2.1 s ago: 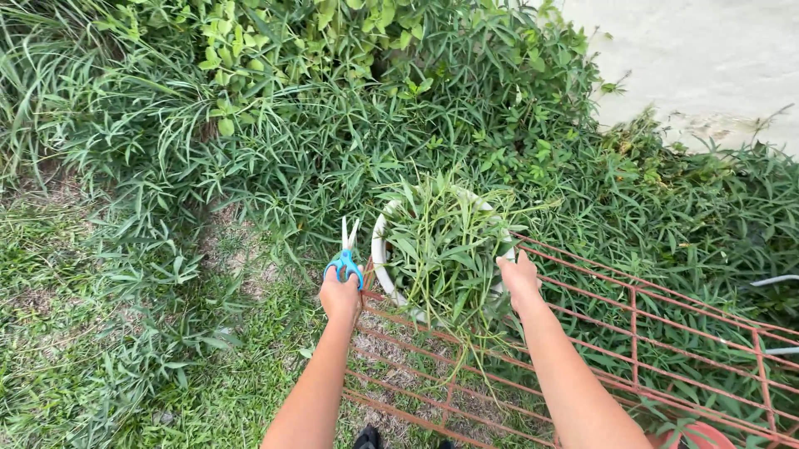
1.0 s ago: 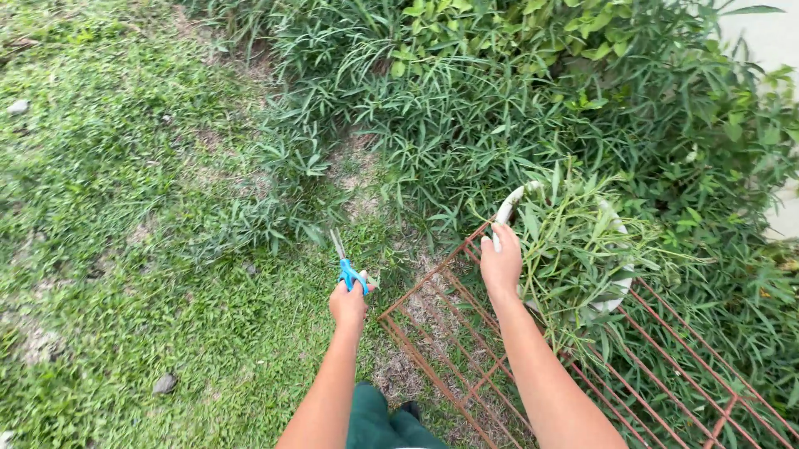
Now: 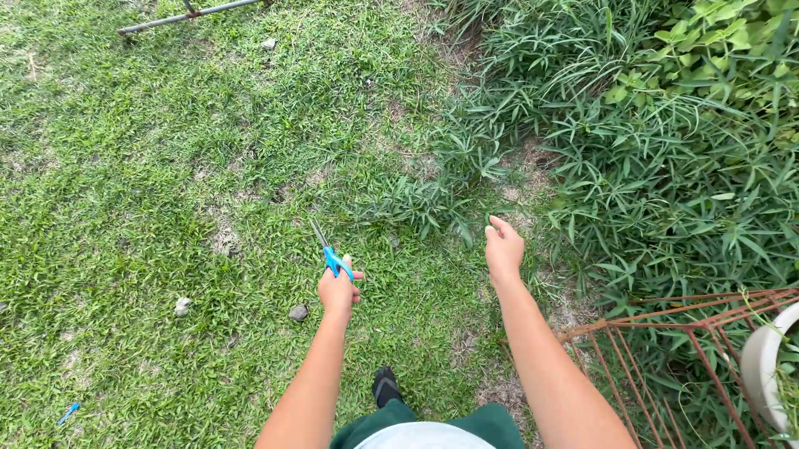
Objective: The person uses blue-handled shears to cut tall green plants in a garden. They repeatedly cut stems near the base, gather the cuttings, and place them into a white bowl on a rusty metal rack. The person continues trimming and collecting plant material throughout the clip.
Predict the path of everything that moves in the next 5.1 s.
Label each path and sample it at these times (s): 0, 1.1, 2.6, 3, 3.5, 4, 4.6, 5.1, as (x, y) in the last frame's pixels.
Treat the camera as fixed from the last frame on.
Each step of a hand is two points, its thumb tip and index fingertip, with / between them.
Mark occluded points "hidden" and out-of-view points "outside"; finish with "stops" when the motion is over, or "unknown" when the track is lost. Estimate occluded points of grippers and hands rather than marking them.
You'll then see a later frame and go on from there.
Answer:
blue-handled scissors: (330, 253) (392, 192) (415, 185) (427, 159) (418, 169) (434, 184) (457, 187) (462, 187)
thin green leafy stem: hidden hidden hidden (442, 165) (457, 199) (467, 209) (482, 216) (485, 216)
left hand: (346, 258)/(351, 269) (404, 198)/(403, 207) (410, 193)/(411, 193) (430, 172)/(431, 171) (423, 173)/(423, 181) (438, 182)/(435, 201) (463, 184)/(456, 202) (469, 186)/(460, 201)
right hand: (488, 229)/(491, 218) (494, 197)/(496, 184) (459, 171)/(458, 166) (455, 171)/(446, 172) (459, 189)/(458, 186) (470, 197)/(467, 194) (481, 202)/(477, 198) (481, 203)/(477, 199)

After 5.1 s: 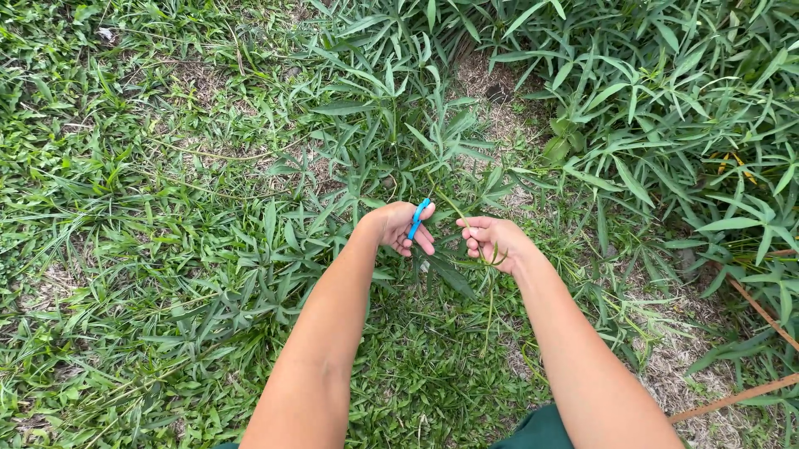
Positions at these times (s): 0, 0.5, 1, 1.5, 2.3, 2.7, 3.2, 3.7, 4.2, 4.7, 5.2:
blue-handled scissors: (421, 212) (421, 205) (448, 205) (446, 203) (448, 181) (443, 183) (454, 183) (475, 127) (524, 178) outside hidden
thin green leafy stem: (491, 253) (497, 252) (477, 203) (471, 197) (455, 205) (447, 209) (453, 210) (474, 174) (608, 221) outside hidden
left hand: (434, 206)/(429, 241) (435, 199)/(432, 233) (465, 225)/(461, 216) (459, 222)/(455, 208) (431, 209)/(429, 203) (438, 214)/(442, 208) (440, 212)/(446, 205) (477, 150)/(469, 148) (551, 194)/(543, 205) outside unknown
right hand: (472, 231)/(460, 224) (482, 227)/(470, 220) (478, 204)/(477, 193) (481, 201)/(483, 190) (431, 210)/(431, 199) (516, 199)/(514, 176) (488, 218)/(489, 209) (510, 216)/(513, 213) (598, 284)/(601, 279) outside unknown

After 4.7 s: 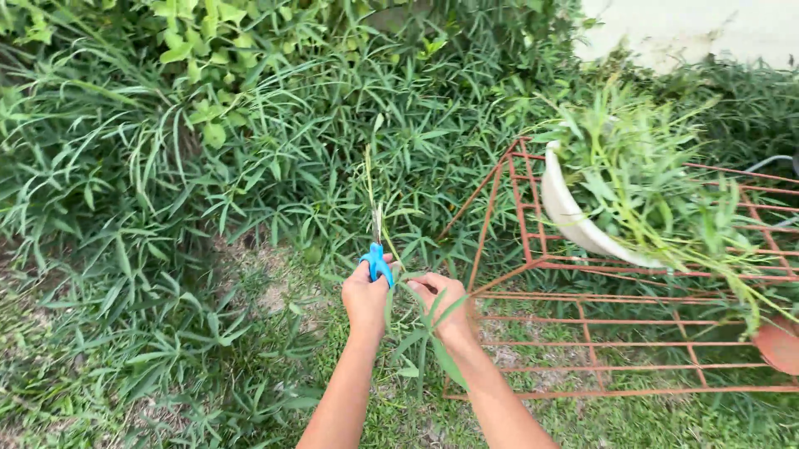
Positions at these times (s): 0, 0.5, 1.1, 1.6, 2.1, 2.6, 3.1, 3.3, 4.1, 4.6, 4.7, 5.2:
blue-handled scissors: (377, 253) (524, 212) (553, 208) (526, 225) (401, 297) (344, 311) (308, 362) (276, 396) outside outside outside (107, 415)
thin green leafy stem: (387, 239) (557, 205) (599, 204) hidden hidden hidden hidden hidden hidden hidden hidden hidden
left hand: (391, 269)/(387, 261) (544, 228)/(539, 238) (576, 220)/(570, 236) (542, 246)/(542, 247) (425, 310)/(430, 310) (357, 330)/(356, 323) (335, 361)/(340, 365) (312, 390)/(316, 388) outside outside outside (122, 401)/(124, 407)
right hand: (414, 285)/(414, 281) (575, 259)/(574, 251) (609, 240)/(612, 235) (541, 217)/(521, 215) (392, 290)/(388, 303) (338, 301)/(332, 317) (300, 354)/(294, 369) (276, 377)/(274, 377) (207, 397)/(194, 385) (175, 360)/(167, 350) (171, 358)/(163, 346) (158, 340)/(148, 331)

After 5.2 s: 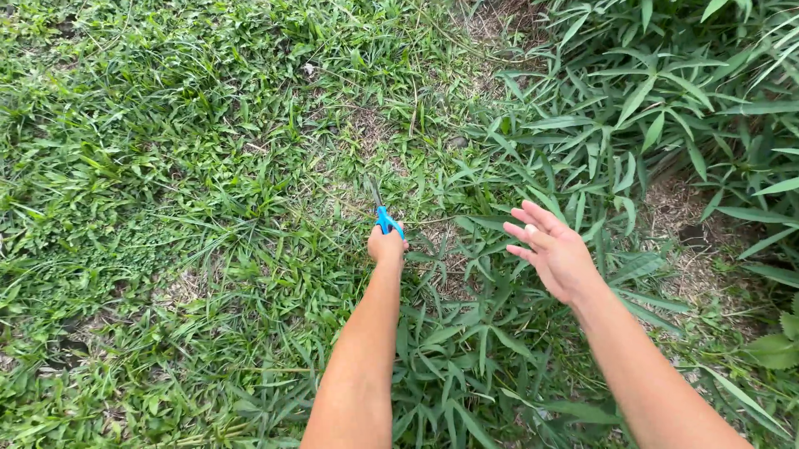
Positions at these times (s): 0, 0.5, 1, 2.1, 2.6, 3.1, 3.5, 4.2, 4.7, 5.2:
blue-handled scissors: (383, 217) (371, 212) (468, 169) (631, 296) (635, 314) (633, 263) (681, 296) (645, 277) (640, 302) (621, 313)
long green leafy stem: hidden (359, 210) (462, 96) (796, 286) outside outside outside outside outside outside
left hand: (400, 222)/(394, 229) (390, 210)/(386, 215) (504, 182)/(487, 174) (659, 302)/(636, 347) (664, 315)/(634, 363) (668, 292)/(653, 288) (693, 341)/(682, 339) (662, 320)/(658, 324) (648, 341)/(623, 341) (646, 303)/(627, 360)
right hand: (528, 227)/(523, 203) (549, 228)/(539, 203) (582, 248)/(577, 219) (776, 273)/(755, 267) (762, 284)/(761, 271) (697, 284)/(684, 272) (722, 266)/(706, 256) (707, 278)/(692, 266) (752, 269)/(749, 262) (766, 274)/(764, 267)

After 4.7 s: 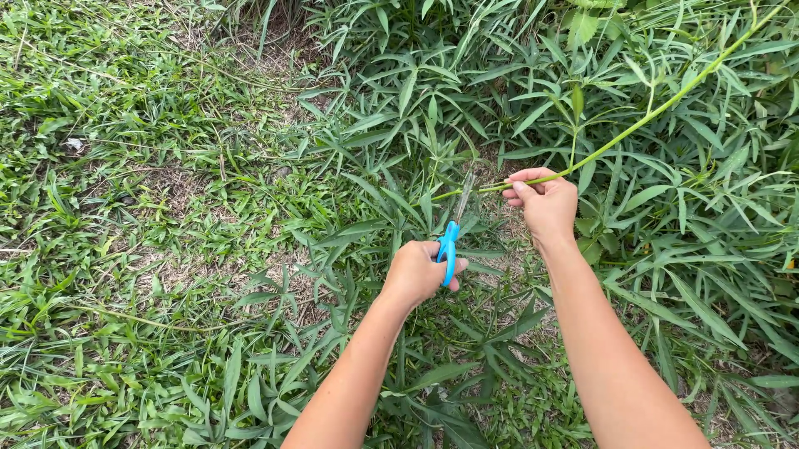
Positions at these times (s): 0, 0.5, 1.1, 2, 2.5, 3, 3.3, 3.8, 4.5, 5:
blue-handled scissors: (451, 236) (439, 250) (439, 244) (438, 240) (390, 206) (425, 224) (397, 214) (414, 206) (443, 213) (519, 178)
long green leafy stem: (597, 153) (607, 165) (589, 161) (588, 151) (545, 160) (505, 162) (461, 148) (459, 175) (536, 149) (660, 70)
left hand: (465, 263)/(453, 271) (447, 234)/(462, 285) (447, 226)/(463, 280) (454, 233)/(458, 273) (410, 215)/(399, 224) (440, 239)/(424, 231) (429, 231)/(419, 224) (443, 233)/(435, 224) (479, 243)/(472, 234) (589, 225)/(562, 211)
right hand: (516, 181)/(513, 177) (517, 181)/(513, 176) (515, 189)/(510, 182) (519, 193)/(513, 189) (488, 202)/(482, 194) (449, 210)/(444, 203) (471, 187)/(460, 173) (463, 190)/(458, 186) (507, 196)/(500, 194) (624, 143)/(606, 142)

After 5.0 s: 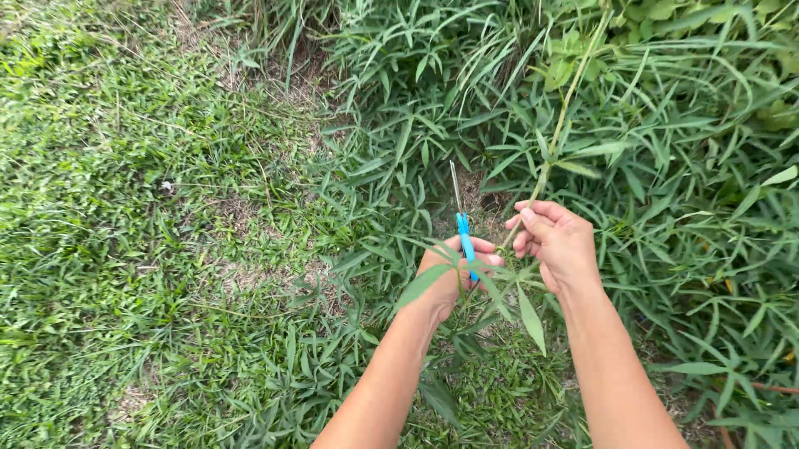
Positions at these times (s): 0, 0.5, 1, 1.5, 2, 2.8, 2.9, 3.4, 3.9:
blue-handled scissors: (463, 231) (616, 227) (522, 288) (361, 285) (547, 309) hidden hidden hidden hidden
long green leafy stem: (547, 168) (706, 117) (789, 178) outside (698, 330) hidden hidden hidden outside
left hand: (498, 261)/(489, 250) (710, 286)/(669, 264) (623, 366)/(590, 319) (427, 359)/(439, 345) outside/(629, 408) unknown
right hand: (526, 210)/(519, 207) (708, 205)/(667, 200) outside/(752, 276) outside/(763, 413) outside unknown

